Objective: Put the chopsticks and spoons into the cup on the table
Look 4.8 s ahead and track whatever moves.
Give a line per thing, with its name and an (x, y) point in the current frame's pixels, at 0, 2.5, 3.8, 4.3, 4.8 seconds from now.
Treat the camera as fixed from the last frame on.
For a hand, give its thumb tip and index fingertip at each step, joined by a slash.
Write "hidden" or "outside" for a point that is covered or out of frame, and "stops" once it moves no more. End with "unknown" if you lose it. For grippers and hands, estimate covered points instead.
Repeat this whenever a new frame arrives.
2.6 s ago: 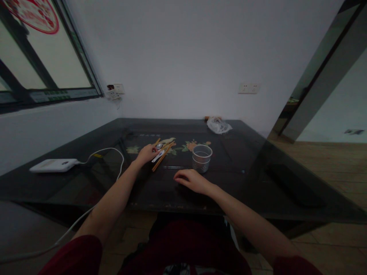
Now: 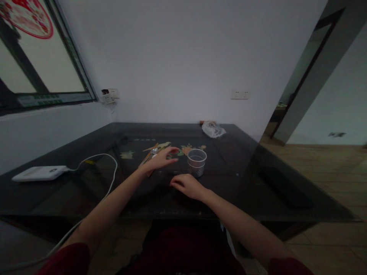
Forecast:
clear plastic cup: (197, 163) (136, 149) stops
left hand: (172, 156)/(174, 148) (143, 155)/(131, 147) (142, 152)/(127, 143) (139, 142)/(135, 134) unknown
right hand: (172, 185)/(170, 186) (171, 187)/(170, 189) (171, 187)/(170, 189) (175, 177)/(172, 179) (189, 154)/(185, 148)

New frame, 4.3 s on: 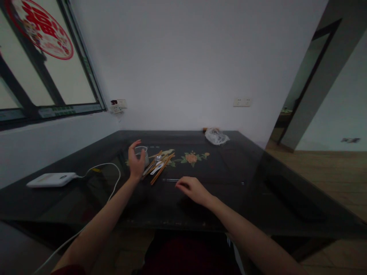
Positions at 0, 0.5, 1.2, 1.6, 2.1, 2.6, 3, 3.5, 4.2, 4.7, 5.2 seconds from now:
right hand: (178, 186)/(176, 188) (192, 162)/(188, 156) (193, 165)/(186, 161) (193, 165)/(186, 162) (194, 166)/(186, 163) (197, 163)/(186, 164) stops

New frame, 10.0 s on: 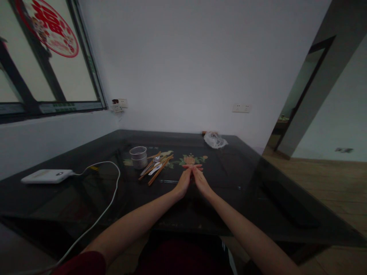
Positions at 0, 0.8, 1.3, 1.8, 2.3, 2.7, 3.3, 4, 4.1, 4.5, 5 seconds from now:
left hand: (192, 167)/(200, 165) (192, 167)/(200, 166) (193, 167)/(201, 166) (193, 167)/(201, 166) (194, 167)/(200, 165) (193, 167)/(198, 163) (192, 165)/(196, 162) (173, 151)/(175, 148) (166, 153)/(168, 151) (165, 163)/(164, 158) (165, 165)/(162, 159)
right hand: (193, 166)/(183, 167) (192, 166)/(183, 167) (192, 167)/(183, 167) (192, 167)/(182, 167) (192, 167)/(184, 164) (192, 167)/(184, 163) (193, 166)/(187, 160) (191, 168)/(188, 161) (186, 172)/(184, 165) (182, 177)/(179, 170) (181, 178)/(178, 174)

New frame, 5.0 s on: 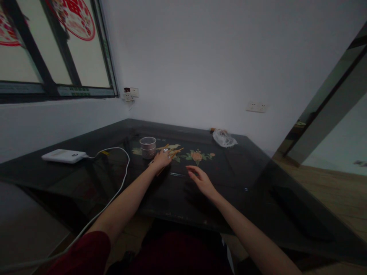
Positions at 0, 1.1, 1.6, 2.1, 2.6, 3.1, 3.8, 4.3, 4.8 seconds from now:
bunch of chopsticks and spoons: (165, 157) (167, 159) (167, 161) (170, 162) (188, 166) (205, 172) (223, 177) stops
left hand: (172, 158)/(170, 152) (170, 158)/(169, 153) (166, 156)/(168, 155) (168, 158)/(170, 158) (184, 165)/(186, 164) (199, 175)/(203, 172) (217, 181)/(221, 176) stops
right hand: (189, 173)/(186, 168) (170, 161)/(171, 156) (165, 162)/(168, 159) (169, 167)/(172, 159) (188, 171)/(188, 164) (203, 177)/(203, 170) (222, 174)/(219, 169) (221, 177)/(225, 169) (225, 177)/(226, 170)

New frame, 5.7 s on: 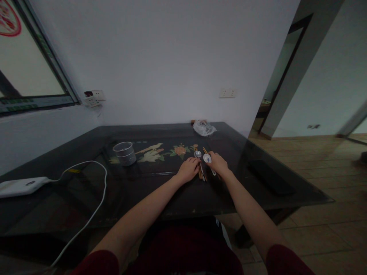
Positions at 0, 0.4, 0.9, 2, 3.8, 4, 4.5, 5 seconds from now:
clear plastic cup: (125, 154) (125, 154) (125, 154) (125, 154) (136, 152) (145, 152) (169, 155) (181, 154)
left hand: (198, 167)/(202, 163) (199, 167)/(201, 163) (200, 167)/(200, 163) (195, 156)/(198, 152) (127, 150)/(132, 152) (136, 151)/(142, 151) (164, 156)/(169, 152) (176, 156)/(179, 150)
right hand: (207, 163)/(209, 156) (207, 163)/(208, 156) (206, 163)/(208, 156) (205, 159)/(208, 151) (140, 162)/(138, 151) (151, 162)/(147, 151) (177, 163)/(172, 152) (186, 161)/(184, 152)

